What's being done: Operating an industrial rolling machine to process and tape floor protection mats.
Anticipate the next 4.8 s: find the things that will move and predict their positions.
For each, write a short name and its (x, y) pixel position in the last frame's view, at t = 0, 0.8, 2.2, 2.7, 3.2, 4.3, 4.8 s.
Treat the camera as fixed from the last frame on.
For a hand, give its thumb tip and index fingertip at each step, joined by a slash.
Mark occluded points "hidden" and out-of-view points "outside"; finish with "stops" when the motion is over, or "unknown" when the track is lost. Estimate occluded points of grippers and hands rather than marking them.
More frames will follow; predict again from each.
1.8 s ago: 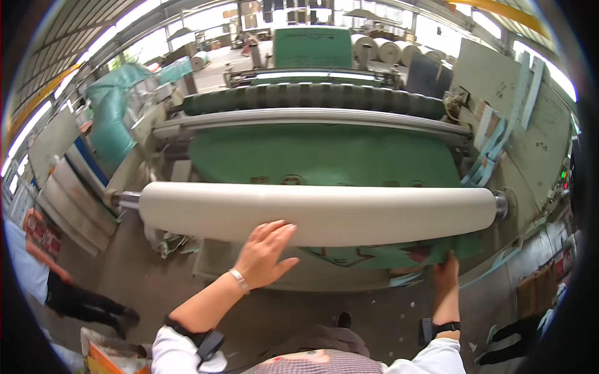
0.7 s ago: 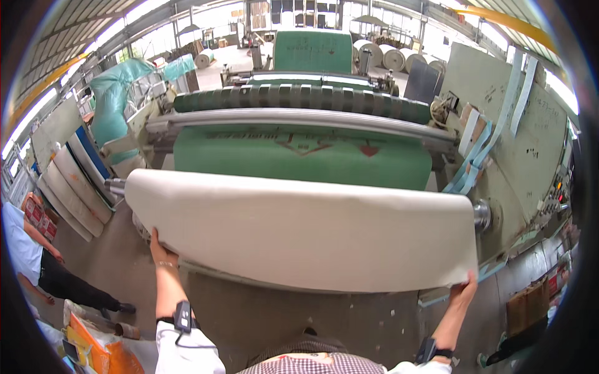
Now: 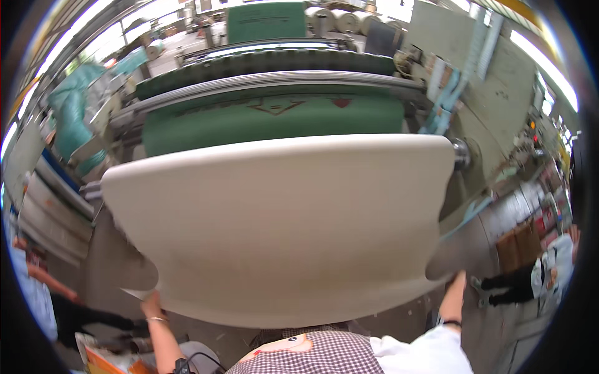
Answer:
rolled green and white floor mat: (285, 210) (286, 168) (254, 208) (219, 182) (204, 180) (224, 187) (177, 183)
left hand: (157, 292)/(153, 288) (94, 153)/(95, 160) (266, 165)/(276, 162) (238, 173)/(235, 147) (252, 213)/(254, 178) (146, 196)/(127, 177) (165, 269)/(163, 275)
right hand: (462, 268)/(457, 269) (409, 106)/(421, 112) (386, 169)/(392, 173) unknown

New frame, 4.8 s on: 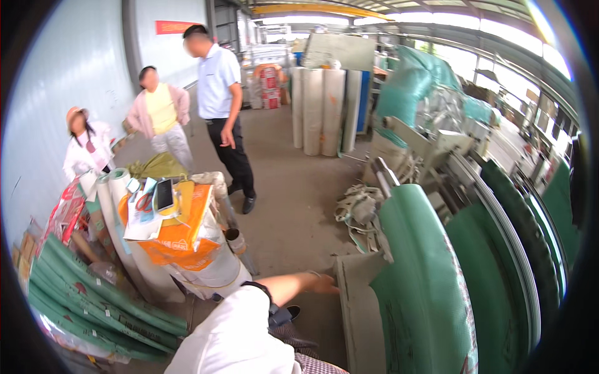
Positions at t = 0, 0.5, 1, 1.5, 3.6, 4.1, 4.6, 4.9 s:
rolled green and white floor mat: (432, 285) (382, 171) (334, 202) (339, 373) hidden hidden hidden hidden
green and white floor mat: (491, 280) (491, 280) (491, 280) (491, 280) (458, 355) outside (474, 345) (453, 371)
left hand: (343, 293)/(334, 284) (367, 198)/(380, 196) (324, 200)/(331, 208) (344, 321)/(339, 320) (341, 364)/(335, 362) (318, 305)/(335, 306) (516, 304)/(518, 279) unknown

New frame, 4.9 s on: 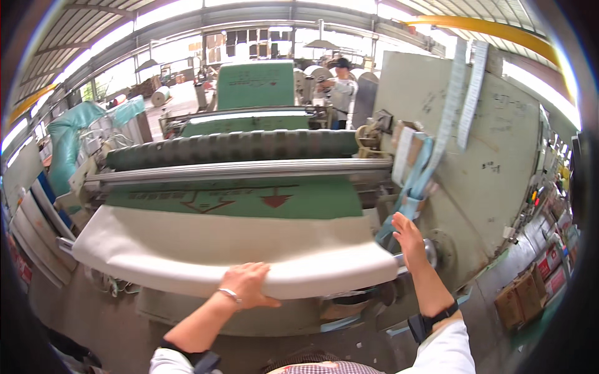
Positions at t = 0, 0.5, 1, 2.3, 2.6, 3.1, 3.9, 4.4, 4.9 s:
green and white floor mat: (239, 257) (238, 266) (236, 264) (234, 272) (234, 275) (236, 277) (239, 271) (241, 281) (240, 285)
left hand: (275, 303)/(265, 269) (266, 301)/(257, 278) (268, 303)/(258, 280) (280, 326)/(282, 306) (276, 296)/(280, 279) (263, 289)/(269, 277) (256, 286)/(263, 274) (264, 287)/(263, 294) (290, 258)/(274, 237)
right hand: (404, 225)/(397, 217) (517, 241)/(524, 222) (518, 242)/(524, 223) (282, 296)/(277, 279) (274, 289)/(275, 271) (393, 293)/(400, 264) (527, 228)/(531, 216) stops

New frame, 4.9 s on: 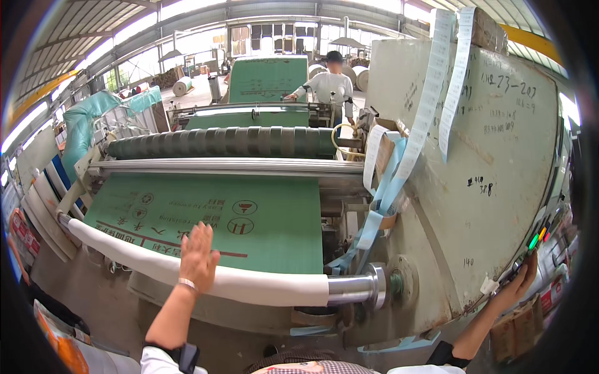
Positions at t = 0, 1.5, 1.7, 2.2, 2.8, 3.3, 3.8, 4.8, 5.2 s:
left hand: (219, 256)/(210, 233) (207, 350)/(200, 344) (211, 349)/(206, 343) (227, 349)/(225, 349) (172, 304)/(170, 300) (178, 312)/(173, 307) (191, 319)/(186, 316) (154, 286)/(138, 278) (154, 291)/(140, 281)
right hand: (527, 269)/(536, 256) (526, 269)/(534, 256) (526, 270)/(535, 257) (526, 271)/(535, 258) (527, 271)/(535, 259) (525, 270)/(533, 256) (527, 270)/(535, 257) (527, 280)/(532, 267) (528, 269)/(536, 256)

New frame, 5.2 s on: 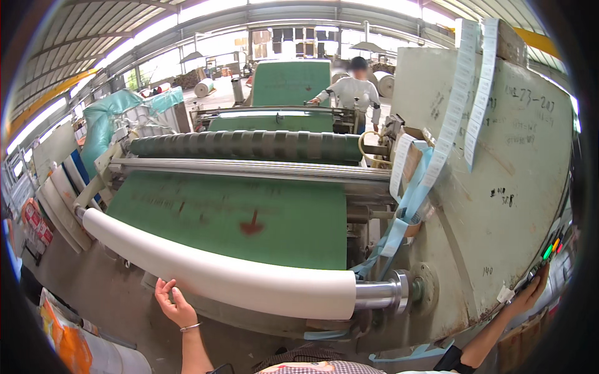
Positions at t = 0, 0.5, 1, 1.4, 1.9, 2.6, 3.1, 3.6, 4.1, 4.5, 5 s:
green and white floor mat: (212, 274) (212, 274) (212, 274) (212, 274) (212, 274) (212, 274) (198, 267) (182, 270) (190, 265) (202, 268) (221, 274)
left hand: (174, 290)/(161, 278) (187, 293)/(173, 280) (186, 291)/(172, 278) (189, 291)/(175, 277) (204, 288)/(191, 274) (247, 302)/(238, 284) (180, 293)/(167, 271) (154, 255)/(148, 237) (186, 264)/(184, 244) (187, 256)/(187, 240) (183, 248)/(187, 240)
right hand: (540, 280)/(548, 267) (540, 279)/(548, 266) (540, 281)/(548, 268) (540, 282)/(548, 268) (541, 278)/(548, 265) (536, 291)/(547, 278) (346, 327)/(365, 310) (312, 293)/(329, 277) (308, 277)/(315, 269) (276, 286)/(284, 274) (272, 284)/(279, 273)

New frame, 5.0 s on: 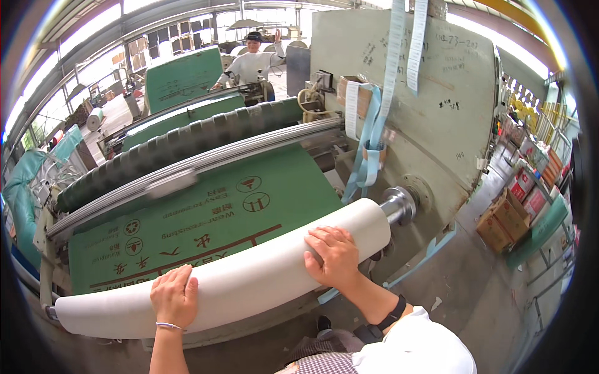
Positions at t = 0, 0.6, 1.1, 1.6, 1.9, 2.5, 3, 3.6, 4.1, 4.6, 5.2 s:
green and white floor mat: (234, 285) (266, 281) (266, 281) (266, 281) (248, 287) (211, 291) (226, 303) (232, 307) (185, 288) (187, 288) (208, 300)
green printed floor mat sheet: hidden hidden hidden hidden hidden (163, 200) (163, 200) (163, 200) (142, 264) (134, 269) (134, 269)
small white sticker label: hidden hidden (385, 115) (397, 195) hidden hidden hidden hidden hidden hidden hidden
left hand: (194, 280)/(189, 269) (349, 137)/(343, 139) (383, 107)/(377, 111) (348, 122)/(338, 126) (247, 246)/(242, 230) (198, 330)/(187, 299) (185, 235)/(178, 213) (196, 246)/(205, 247) (184, 343)/(164, 312) (179, 321)/(148, 290) (85, 345)/(93, 339)
right hand: (311, 252)/(311, 238) (371, 167)/(372, 161) (388, 121)/(392, 116) (397, 201)/(401, 194) (371, 259)/(397, 229) (319, 275)/(336, 266) (307, 240)/(290, 236) (302, 237)/(286, 233) (346, 282)/(333, 280) (404, 289)/(419, 280) (404, 256)/(394, 247)

